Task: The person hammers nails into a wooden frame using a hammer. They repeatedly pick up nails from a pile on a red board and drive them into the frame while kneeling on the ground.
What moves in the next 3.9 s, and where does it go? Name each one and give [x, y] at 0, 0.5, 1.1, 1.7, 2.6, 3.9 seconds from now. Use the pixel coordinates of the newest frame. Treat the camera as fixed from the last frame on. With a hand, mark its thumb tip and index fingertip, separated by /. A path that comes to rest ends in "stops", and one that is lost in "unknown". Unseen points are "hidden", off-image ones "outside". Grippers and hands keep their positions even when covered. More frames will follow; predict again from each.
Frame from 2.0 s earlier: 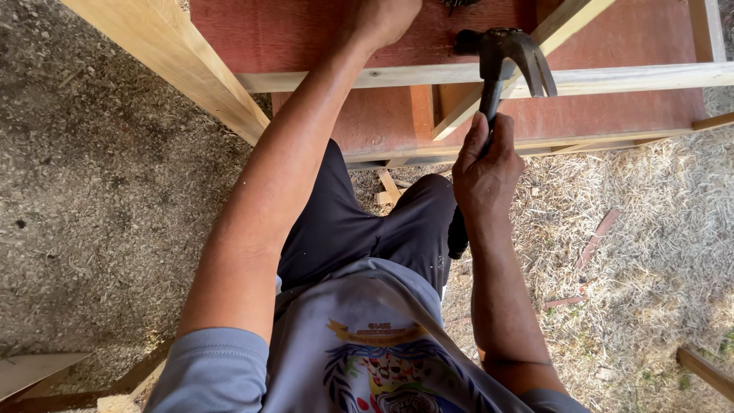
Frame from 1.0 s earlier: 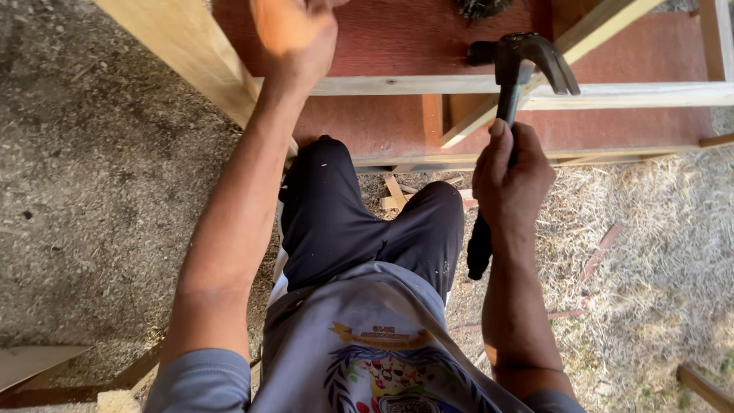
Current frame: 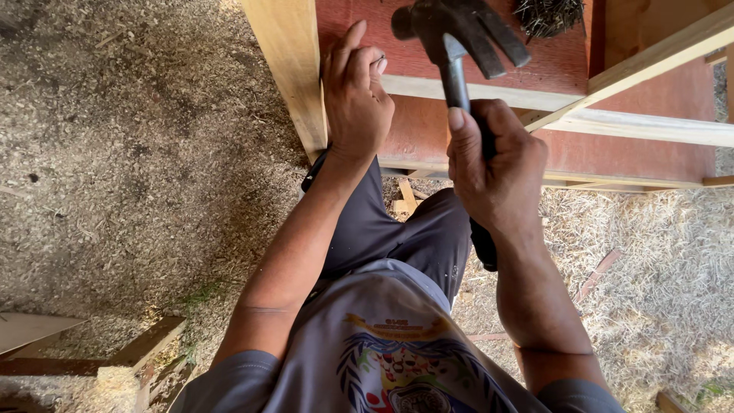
claw hammer with black handle: [461, 106] [445, 112] [436, 119] [434, 121] [445, 93] [427, 94]
left hand: [376, 64]/[374, 60] [375, 64]/[376, 62] [343, 72]/[267, 45] [337, 78]/[279, 63] [340, 54]/[284, 61] [337, 52]/[282, 64]
right hand: [453, 110]/[454, 125] [442, 113]/[448, 133] [432, 123]/[434, 135] [431, 128]/[432, 135] [440, 100]/[445, 111] [430, 94]/[436, 102]

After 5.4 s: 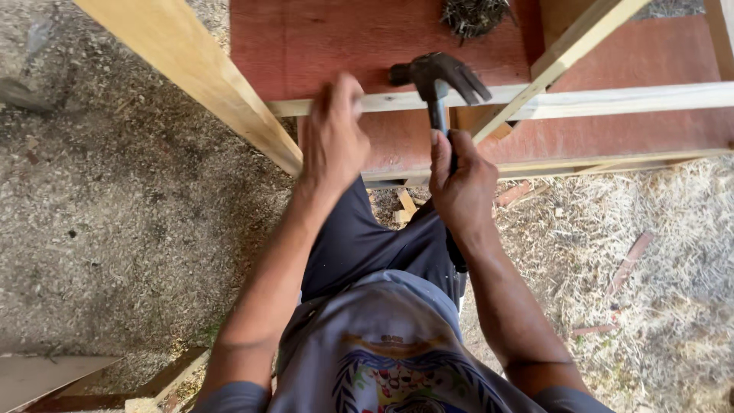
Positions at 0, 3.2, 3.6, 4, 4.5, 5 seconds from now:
claw hammer with black handle: [442, 132] [527, 143] [568, 126] [541, 105] [539, 101] [531, 100]
left hand: [345, 115]/[354, 98] [462, 12]/[482, 7] [533, 16]/[531, 6] [567, 39]/[566, 31] [550, 65]/[546, 56] [544, 68]/[544, 58]
right hand: [437, 133]/[441, 143] [507, 159]/[517, 146] [548, 130]/[585, 98] [515, 122]/[566, 72] [514, 118]/[568, 71] [504, 120]/[560, 71]

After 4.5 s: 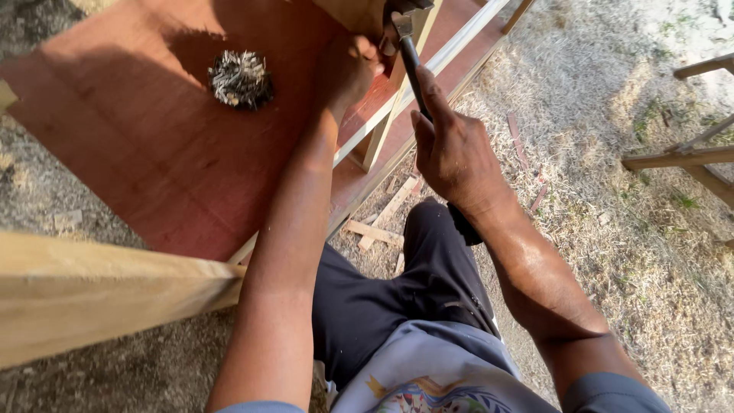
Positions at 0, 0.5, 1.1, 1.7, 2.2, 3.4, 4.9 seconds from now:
claw hammer with black handle: [421, 98] [416, 101] [426, 83] [419, 95] [414, 93] [412, 90] [384, 87]
left hand: [384, 64]/[375, 60] [380, 68]/[374, 62] [378, 64]/[372, 62] [367, 56]/[366, 41] [361, 52]/[365, 36] [353, 56]/[357, 45] [281, 18]/[281, 0]
right hand: [414, 120]/[422, 67] [409, 126]/[418, 71] [418, 123]/[432, 62] [409, 120]/[421, 63] [410, 114]/[413, 61] [406, 103]/[405, 47] [381, 107]/[380, 56]

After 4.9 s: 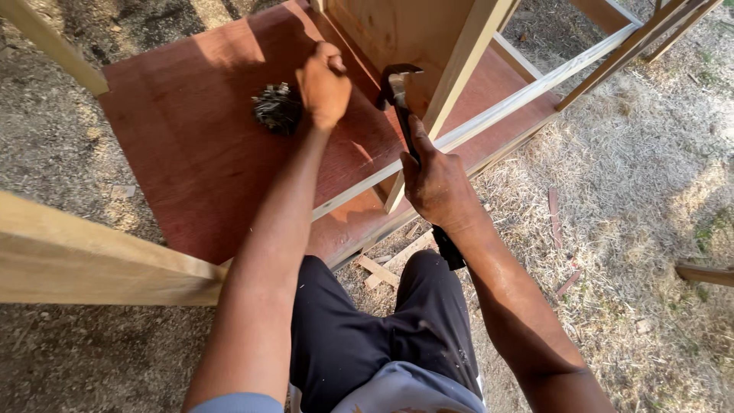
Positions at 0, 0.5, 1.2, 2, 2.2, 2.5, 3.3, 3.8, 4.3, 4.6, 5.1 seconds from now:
claw hammer with black handle: [411, 140] [383, 107] [362, 49] [360, 48] [358, 48] [358, 48] [365, 48] [366, 42] [365, 44] [365, 36] [382, 114]
small metal nail: [338, 70] [312, 16] hidden hidden hidden hidden hidden hidden hidden hidden hidden
left hand: [338, 65]/[341, 51] outside outside outside/[256, 23] outside/[252, 12] [315, 5]/[312, 23] [329, 64]/[321, 41] [331, 62]/[323, 50] [330, 59]/[327, 49] [328, 57]/[327, 54] [274, 103]/[265, 90]
right hand: [404, 156]/[413, 112] [380, 121]/[380, 70] [361, 74]/[363, 16] [358, 53]/[355, 8] [358, 63]/[351, 12] [347, 48]/[343, 10] [363, 47]/[366, 19] [361, 51]/[361, 16] [359, 51]/[354, 2] [361, 37]/[359, 12] [378, 117]/[381, 78]

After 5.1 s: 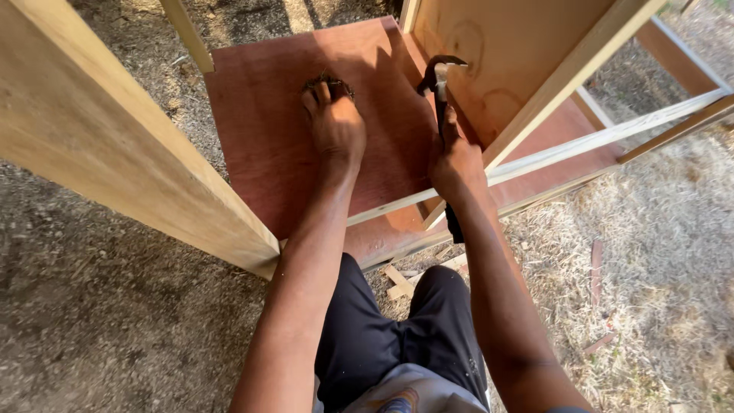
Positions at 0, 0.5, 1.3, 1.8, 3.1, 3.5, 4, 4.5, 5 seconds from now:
claw hammer with black handle: [444, 132] [446, 166] [448, 166] [503, 118] [487, 136] [494, 129] [488, 134] [477, 146] [480, 138]
left hand: [344, 104]/[339, 91] [335, 102]/[332, 89] [346, 104]/[349, 97] [426, 35]/[443, 35] [457, 99]/[450, 99] [457, 87]/[456, 88] [455, 97]/[453, 91] [442, 86]/[446, 69] [435, 52]/[443, 53]
right hand: [439, 134]/[450, 98] [431, 190]/[456, 150] [434, 192]/[456, 152] [493, 139]/[516, 98] [476, 151]/[498, 114] [487, 149]/[506, 106] [478, 153]/[497, 115] [472, 147]/[485, 108] [478, 138]/[486, 99]

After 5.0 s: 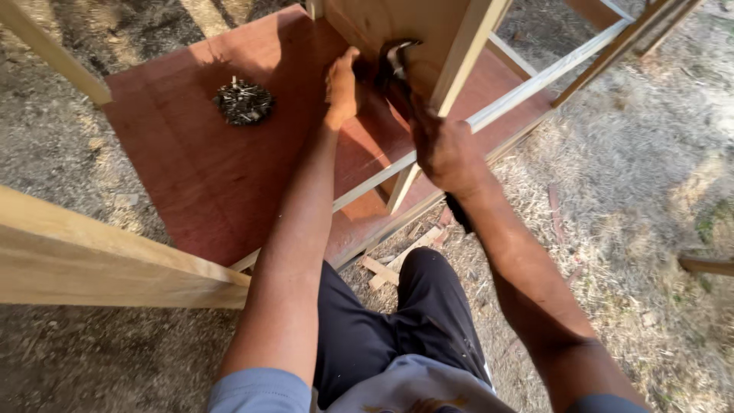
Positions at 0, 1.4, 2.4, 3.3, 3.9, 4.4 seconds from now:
claw hammer with black handle: [415, 115] [412, 128] [433, 94] [395, 76] [389, 73] [396, 71]
small metal nail: hidden hidden [316, 58] [351, 51] hidden hidden
left hand: [353, 35]/[361, 35] [263, 108]/[258, 99] [317, 43]/[320, 23] [359, 22]/[353, 21] [360, 32]/[353, 18] [350, 36]/[346, 18]
right hand: [413, 115]/[411, 74] [410, 140]/[415, 99] [432, 111]/[439, 64] [387, 79]/[391, 43] [396, 86]/[394, 52] [399, 91]/[400, 62]

